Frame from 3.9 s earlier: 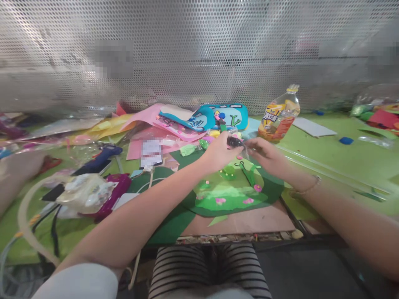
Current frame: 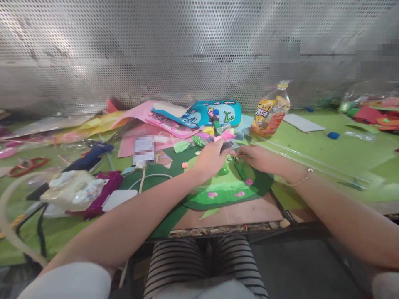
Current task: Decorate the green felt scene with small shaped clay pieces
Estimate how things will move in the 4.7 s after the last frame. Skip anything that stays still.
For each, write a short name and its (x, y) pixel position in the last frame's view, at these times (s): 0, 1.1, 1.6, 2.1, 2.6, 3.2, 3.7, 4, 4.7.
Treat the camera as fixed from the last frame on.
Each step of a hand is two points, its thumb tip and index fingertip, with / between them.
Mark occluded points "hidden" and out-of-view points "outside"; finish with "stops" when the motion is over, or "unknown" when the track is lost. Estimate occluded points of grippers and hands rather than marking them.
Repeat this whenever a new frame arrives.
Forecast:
black clay in a clear plastic bag: (227, 147) (227, 147) (227, 147) (227, 147) (225, 145) (201, 148) (184, 151) stops
left hand: (228, 149)/(227, 151) (229, 149)/(227, 149) (228, 149)/(227, 149) (228, 150)/(227, 150) (227, 148)/(226, 146) (202, 146)/(195, 141) (235, 156)/(231, 145) (259, 173)/(256, 144) (253, 172)/(248, 135)
right hand: (241, 156)/(238, 159) (240, 157)/(236, 158) (240, 155)/(237, 157) (239, 158)/(236, 159) (239, 147)/(244, 151) (238, 149)/(235, 147) (238, 152)/(236, 152) (234, 164)/(227, 167) (253, 136)/(236, 154)

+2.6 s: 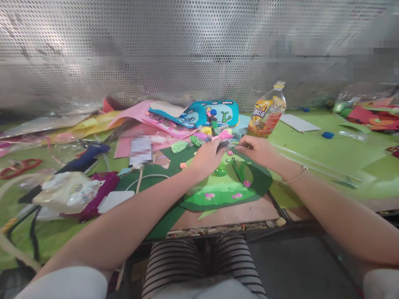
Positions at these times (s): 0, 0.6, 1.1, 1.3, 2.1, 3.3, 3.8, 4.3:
black clay in a clear plastic bag: (223, 145) (199, 149) (181, 151) stops
left hand: (225, 148)/(224, 146) (199, 146)/(193, 142) (232, 156)/(228, 145) (256, 173)/(253, 144) (250, 172)/(245, 135) (258, 184)/(256, 144) (255, 181)/(254, 144) (254, 184)/(257, 146)
right hand: (236, 147)/(241, 152) (235, 149)/(232, 147) (236, 152)/(233, 152) (232, 164)/(225, 167) (250, 136)/(233, 154) (244, 141)/(223, 157) unknown

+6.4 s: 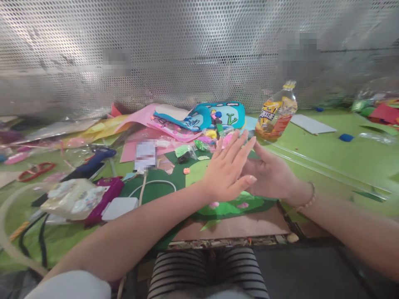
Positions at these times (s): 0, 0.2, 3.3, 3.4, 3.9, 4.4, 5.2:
left hand: (257, 180)/(252, 137) (257, 182)/(250, 139) (265, 204)/(272, 157) (264, 203)/(271, 156) (265, 206)/(269, 160) (266, 207)/(276, 159) (290, 269)/(295, 252)

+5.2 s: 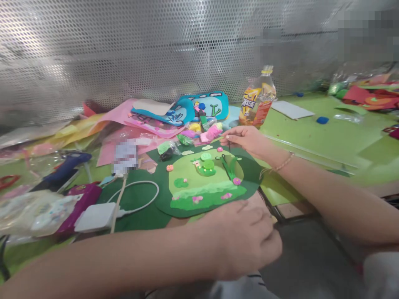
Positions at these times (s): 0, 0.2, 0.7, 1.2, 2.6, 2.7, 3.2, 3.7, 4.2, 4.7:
thin black clay strip: (228, 144) (227, 145) (228, 146) (229, 148) (230, 148) (229, 150) (228, 162) (228, 164) (227, 161) (225, 157)
left hand: (267, 253)/(272, 236) (255, 212)/(243, 187) (241, 179)/(226, 164) (242, 180)/(229, 163) (239, 179)/(225, 160) (238, 179)/(225, 163) (236, 180)/(224, 165) (231, 176)/(217, 152) (229, 170)/(221, 148) (230, 162)/(219, 147)
right hand: (224, 138)/(222, 137) (223, 139)/(220, 137) (223, 139)/(221, 138) (223, 139)/(221, 138) (223, 140)/(222, 139) (223, 142)/(222, 141) (222, 156)/(220, 155) (222, 159)/(220, 158) (223, 155)/(221, 153) (223, 151)/(221, 151)

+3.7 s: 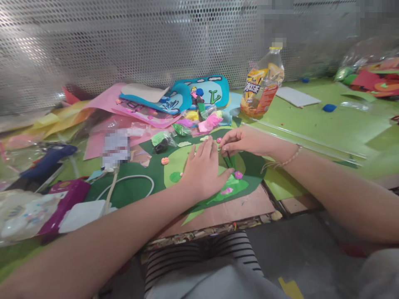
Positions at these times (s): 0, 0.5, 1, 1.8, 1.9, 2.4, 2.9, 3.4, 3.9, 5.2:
thin black clay strip: (229, 157) (228, 154) (226, 149) stops
left hand: (232, 169)/(217, 143) (230, 163)/(221, 139) (232, 155)/(220, 138) (233, 158)/(216, 139) (233, 157)/(216, 138) (230, 153)/(217, 137) (233, 159)/(215, 143) stops
right hand: (223, 151)/(221, 150) (224, 146)/(222, 145) (225, 142)/(222, 142) (222, 148)/(220, 148) (222, 147)/(220, 147) (222, 145)/(217, 142) stops

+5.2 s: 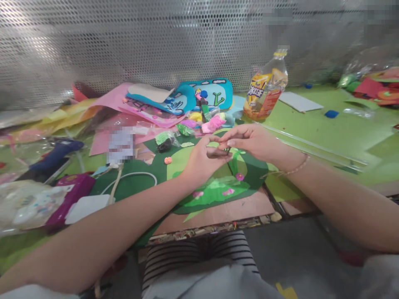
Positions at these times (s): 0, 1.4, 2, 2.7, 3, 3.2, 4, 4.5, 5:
thin black clay strip: (228, 149) (225, 148) (229, 149) (234, 147) (234, 144) (232, 146) (232, 152) (232, 156) (232, 160)
left hand: (234, 158)/(221, 142) (231, 153)/(219, 140) (210, 135)/(217, 139) (202, 135)/(211, 139) stops
right hand: (226, 144)/(221, 142) (224, 145)/(218, 138) (226, 142)/(225, 136) (228, 138)/(229, 134) (229, 135)/(226, 130) (230, 136)/(231, 133) (228, 144)/(229, 141) (227, 151)/(226, 148) (226, 155)/(225, 151)

